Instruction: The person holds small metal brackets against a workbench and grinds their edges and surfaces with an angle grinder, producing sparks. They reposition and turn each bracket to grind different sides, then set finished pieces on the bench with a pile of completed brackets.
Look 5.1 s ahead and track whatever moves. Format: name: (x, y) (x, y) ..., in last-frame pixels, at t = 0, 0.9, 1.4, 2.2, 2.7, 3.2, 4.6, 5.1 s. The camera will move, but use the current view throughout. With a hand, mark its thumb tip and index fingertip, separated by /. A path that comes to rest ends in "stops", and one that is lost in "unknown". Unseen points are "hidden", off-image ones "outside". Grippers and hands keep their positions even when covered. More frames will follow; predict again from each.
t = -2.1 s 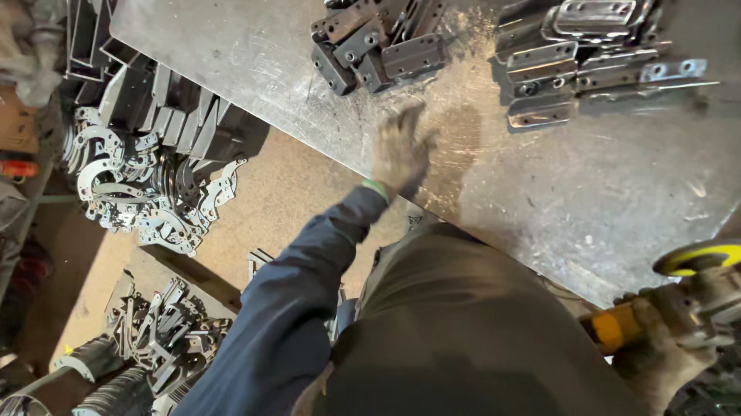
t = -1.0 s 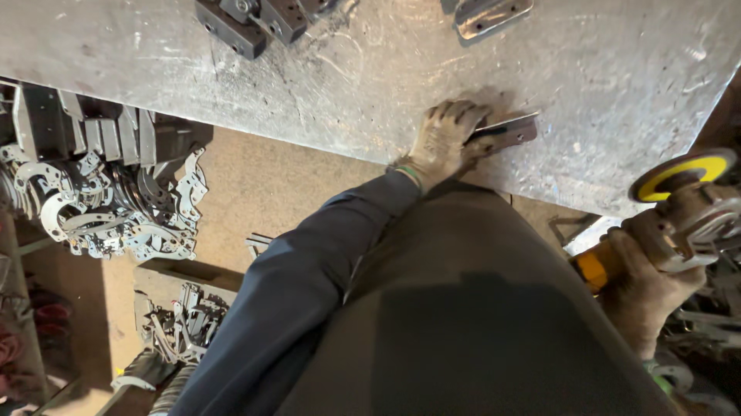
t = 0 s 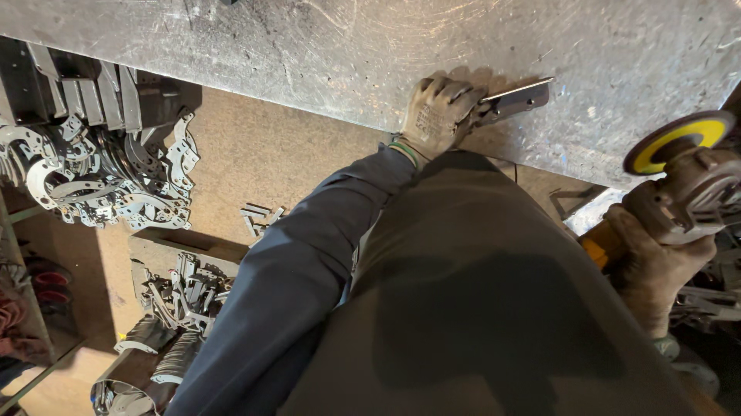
angle grinder with yellow disc: (671, 199) (668, 204) (668, 206) (661, 208) (660, 209) (659, 212) (667, 187) (591, 170)
dark metal angle bracket with holes: (512, 99) (505, 96) (502, 100) (504, 107) (514, 111) (486, 85) (501, 145) (501, 149)
left hand: (468, 120)/(481, 89) (470, 105)/(471, 97) (468, 107)/(466, 97) (467, 131)/(474, 101) (469, 134)/(489, 108) (462, 115)/(448, 108) (485, 155)/(470, 151) (487, 159)/(483, 150)
right hand: (620, 212)/(656, 194) (614, 215)/(648, 201) (616, 214)/(658, 196) (610, 219)/(653, 197) (608, 221)/(633, 208) (609, 220)/(643, 204) (618, 217)/(644, 192) (561, 205)/(615, 168)

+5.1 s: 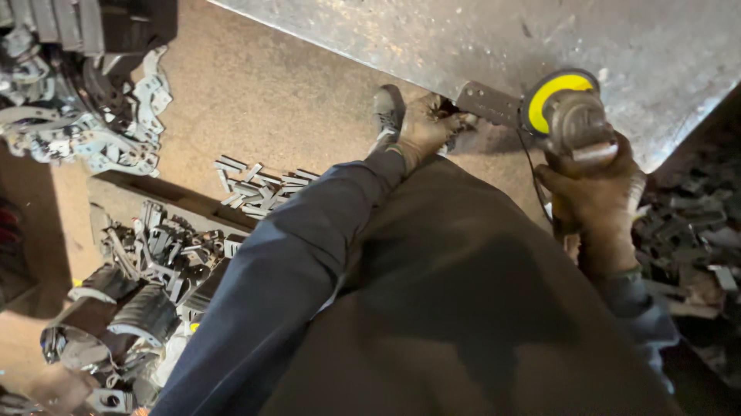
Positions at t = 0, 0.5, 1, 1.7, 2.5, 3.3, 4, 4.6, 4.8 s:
angle grinder with yellow disc: (577, 134) (549, 120) (564, 130) (545, 127) (524, 121) (499, 106) (499, 106) (490, 99) (506, 83)
dark metal angle bracket with holes: (489, 105) (480, 104) (482, 107) (479, 107) (474, 103) (463, 102) (468, 109) (475, 108) (481, 100)
left hand: (472, 114)/(470, 104) (472, 112)/(461, 107) (463, 121)/(455, 125) (466, 117)/(460, 118) (470, 116)/(461, 114) (474, 112)/(463, 112) (479, 109)/(472, 105) (473, 114)/(470, 113) (477, 107)/(474, 105)
right hand: (541, 169)/(601, 135) (509, 158)/(568, 121) (518, 160)/(589, 130) (501, 160)/(566, 124) (496, 159)/(553, 114) (481, 144)/(532, 93) (479, 145)/(521, 89) (490, 146)/(519, 85) (490, 131)/(526, 66)

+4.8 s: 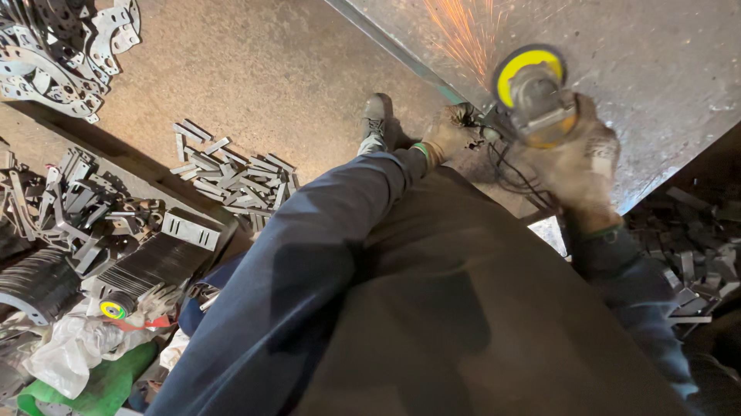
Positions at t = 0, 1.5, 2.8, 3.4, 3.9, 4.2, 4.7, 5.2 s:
angle grinder with yellow disc: (540, 106) (546, 156) (536, 154) (549, 158) (550, 154) (576, 167) (618, 215) (623, 235)
dark metal angle bracket with holes: (496, 120) (491, 123) (487, 120) (488, 124) (490, 125) (491, 125) (523, 85) (539, 88)
left hand: (490, 126)/(488, 124) (480, 132)/(473, 131) (481, 131)/(475, 125) (474, 132)/(466, 125) (473, 128)/(477, 119) (476, 131)/(474, 124) (524, 91)/(538, 61) (506, 99)/(528, 80)
right hand: (515, 146)/(559, 96) (515, 188)/(568, 157) (502, 187)/(553, 160) (517, 190)/(575, 162) (519, 184)/(572, 154) (536, 189)/(584, 170) (572, 228)/(610, 209) (575, 241)/(604, 227)

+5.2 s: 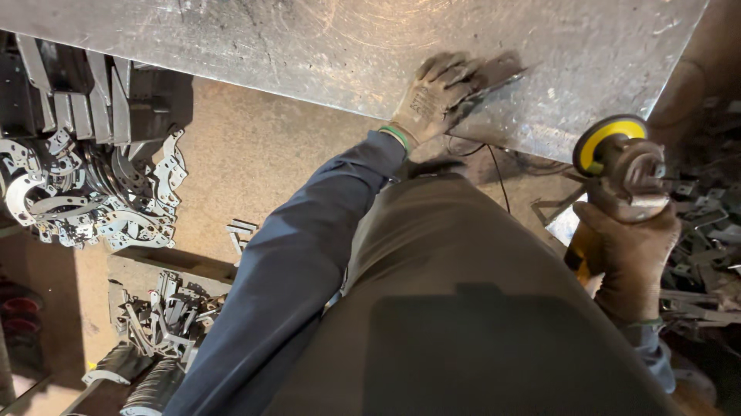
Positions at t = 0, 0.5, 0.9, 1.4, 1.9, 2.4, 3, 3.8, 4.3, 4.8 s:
angle grinder with yellow disc: (628, 185) (617, 175) (575, 151) (512, 128) (517, 124) (518, 121) (527, 124) (517, 179) (531, 146) (509, 112)
dark metal angle bracket with holes: (491, 83) (452, 125) (453, 133) (454, 125) stops
left hand: (467, 104)/(477, 81) (439, 142)/(440, 131) (433, 146)/(430, 138) (441, 132)/(439, 127) (438, 131)/(440, 126) (436, 128)/(438, 125) (442, 133)/(437, 125) (432, 134)/(436, 130) (430, 133)/(435, 129) (434, 128)/(429, 122)
right hand: (580, 209)/(605, 184) (574, 201)/(611, 168) (539, 181)/(575, 152) (498, 168)/(538, 119) (501, 165)/(539, 114) (494, 161)/(543, 109) (503, 165)/(547, 118) (502, 215)/(537, 174) (508, 185)/(550, 140) (483, 154)/(527, 102)

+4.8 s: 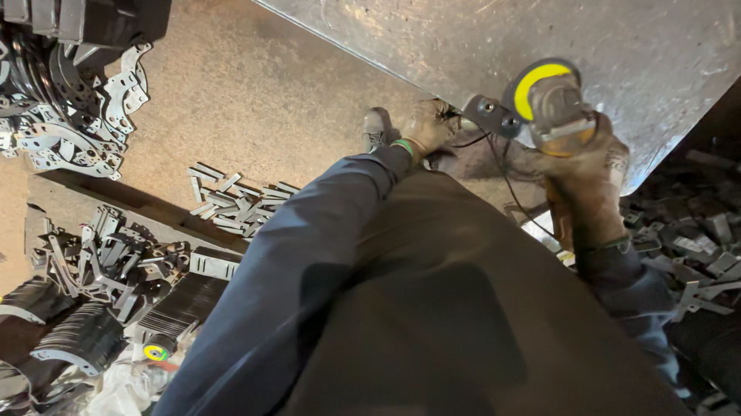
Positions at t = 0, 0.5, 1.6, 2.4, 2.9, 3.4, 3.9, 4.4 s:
angle grinder with yellow disc: (558, 117) (545, 103) (648, 153) (681, 163) (649, 181) (635, 178) (629, 193) (629, 191)
dark metal angle bracket with holes: (492, 117) (495, 115) (501, 86) (538, 144) (531, 156) (527, 164) (526, 160) (524, 159)
left hand: (466, 113)/(461, 106) (468, 115)/(465, 112) (500, 88)/(501, 80) (520, 132)/(536, 125) (523, 135)/(529, 139) (516, 142)/(523, 146) (509, 142)/(520, 141) (516, 137)/(515, 143)
right hand: (522, 152)/(575, 110) (515, 141)/(559, 98) (594, 178)/(627, 148) (628, 191)/(672, 153) (605, 206)/(649, 173) (591, 208)/(644, 172) (585, 217)/(625, 188) (587, 217)/(626, 181)

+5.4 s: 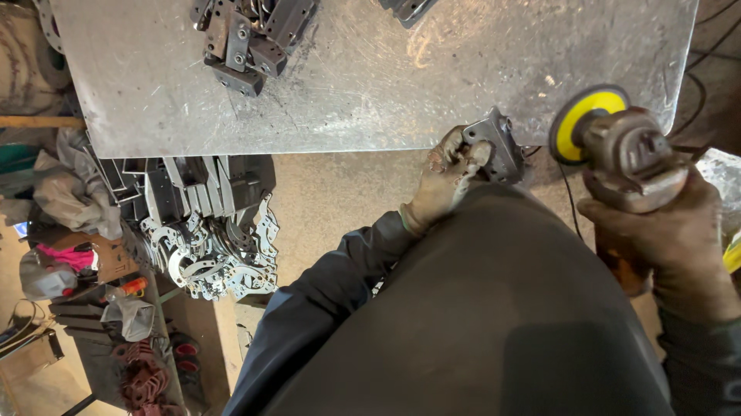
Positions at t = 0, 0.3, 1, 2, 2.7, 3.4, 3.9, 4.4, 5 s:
angle grinder with yellow disc: (625, 162) (588, 157) (594, 160) (611, 167) (553, 140) (568, 158) (502, 168) (482, 178) (509, 171)
dark metal angle bracket with holes: (494, 146) (498, 157) (499, 154) (464, 153) (473, 146) (478, 137) stops
left hand: (483, 153)/(487, 138) (482, 170)/(496, 146) (482, 167)/(493, 153) (454, 160)/(456, 150) (465, 153)/(461, 142) (461, 148)/(462, 147) (466, 150)/(462, 154) stops
right hand: (585, 204)/(621, 151) (558, 202)/(591, 148) (558, 205)/(606, 148) (571, 201)/(619, 156) (539, 182)/(582, 122) (559, 205)/(567, 169) (492, 192)/(494, 176) (475, 201)/(470, 167) (505, 201)/(504, 166)

